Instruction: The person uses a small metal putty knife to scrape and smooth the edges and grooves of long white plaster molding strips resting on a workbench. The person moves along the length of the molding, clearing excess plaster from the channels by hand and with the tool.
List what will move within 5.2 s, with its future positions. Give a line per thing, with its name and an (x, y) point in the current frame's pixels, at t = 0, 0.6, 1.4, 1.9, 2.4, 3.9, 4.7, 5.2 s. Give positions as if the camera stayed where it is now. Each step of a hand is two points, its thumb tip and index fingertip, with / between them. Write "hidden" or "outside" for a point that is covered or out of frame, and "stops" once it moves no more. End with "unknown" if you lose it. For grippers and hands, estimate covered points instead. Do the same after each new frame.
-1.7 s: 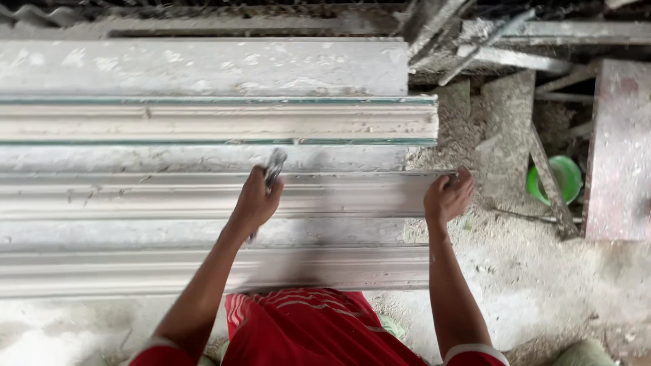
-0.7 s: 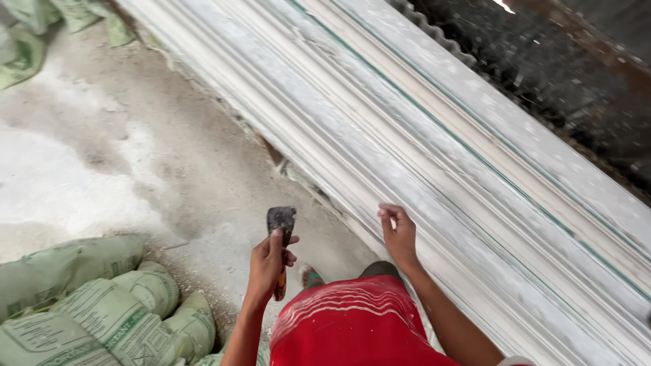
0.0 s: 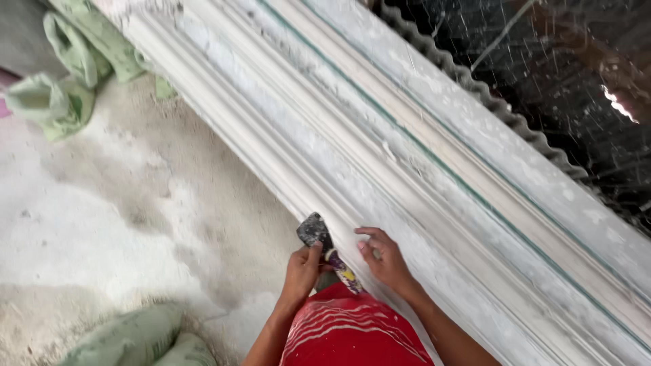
metal putty knife with purple patterned handle: (328, 252) (307, 100) (318, 1) outside outside (415, 99) (492, 158) (450, 128)
left hand: (320, 242)/(327, 261) (288, 78)/(288, 69) (312, 15)/(312, 18) outside (292, 1)/outside (416, 106)/(410, 104) (497, 169)/(497, 171) (455, 139)/(455, 135)
right hand: (358, 245)/(363, 258) (306, 115)/(313, 101) outside outside (320, 59)/(335, 42) (370, 110)/(393, 109) (515, 247)/(536, 251) (506, 247)/(531, 247)

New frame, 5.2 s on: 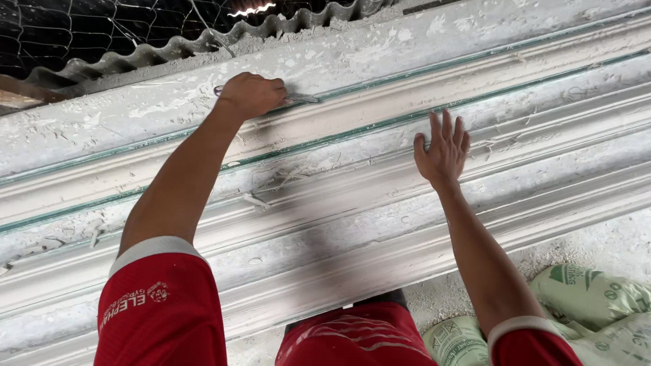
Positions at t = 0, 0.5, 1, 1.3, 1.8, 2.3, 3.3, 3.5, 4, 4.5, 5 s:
metal putty knife with purple patterned handle: (267, 97) (417, 58) (430, 60) (411, 69) (595, 11) (510, 19) (467, 48) (509, 38) (606, 3) outside outside
left hand: (282, 101)/(277, 94) (429, 70)/(423, 67) (450, 70)/(431, 67) (422, 80)/(414, 69) (616, 12)/(599, 14) (528, 28)/(520, 25) (472, 59)/(475, 53) (522, 43)/(523, 44) (623, 12)/(607, 14) outside outside
right hand: (418, 138)/(432, 113) (419, 147)/(435, 115) (596, 81)/(621, 59) (626, 74)/(629, 55) (626, 76)/(638, 49) (636, 83)/(644, 55) outside outside outside outside outside

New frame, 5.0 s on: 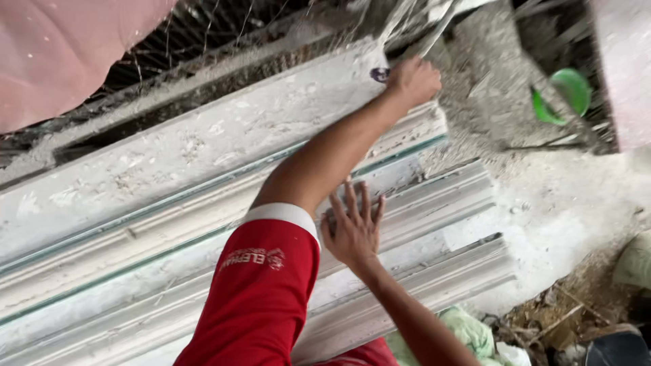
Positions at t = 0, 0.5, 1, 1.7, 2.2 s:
metal putty knife with purple patterned handle: (405, 78) (186, 327) outside outside outside
left hand: (426, 81)/(421, 89) (186, 335)/(197, 322) outside outside outside
right hand: (324, 219)/(330, 193) (308, 227)/(307, 198) (330, 251)/(324, 241) outside outside

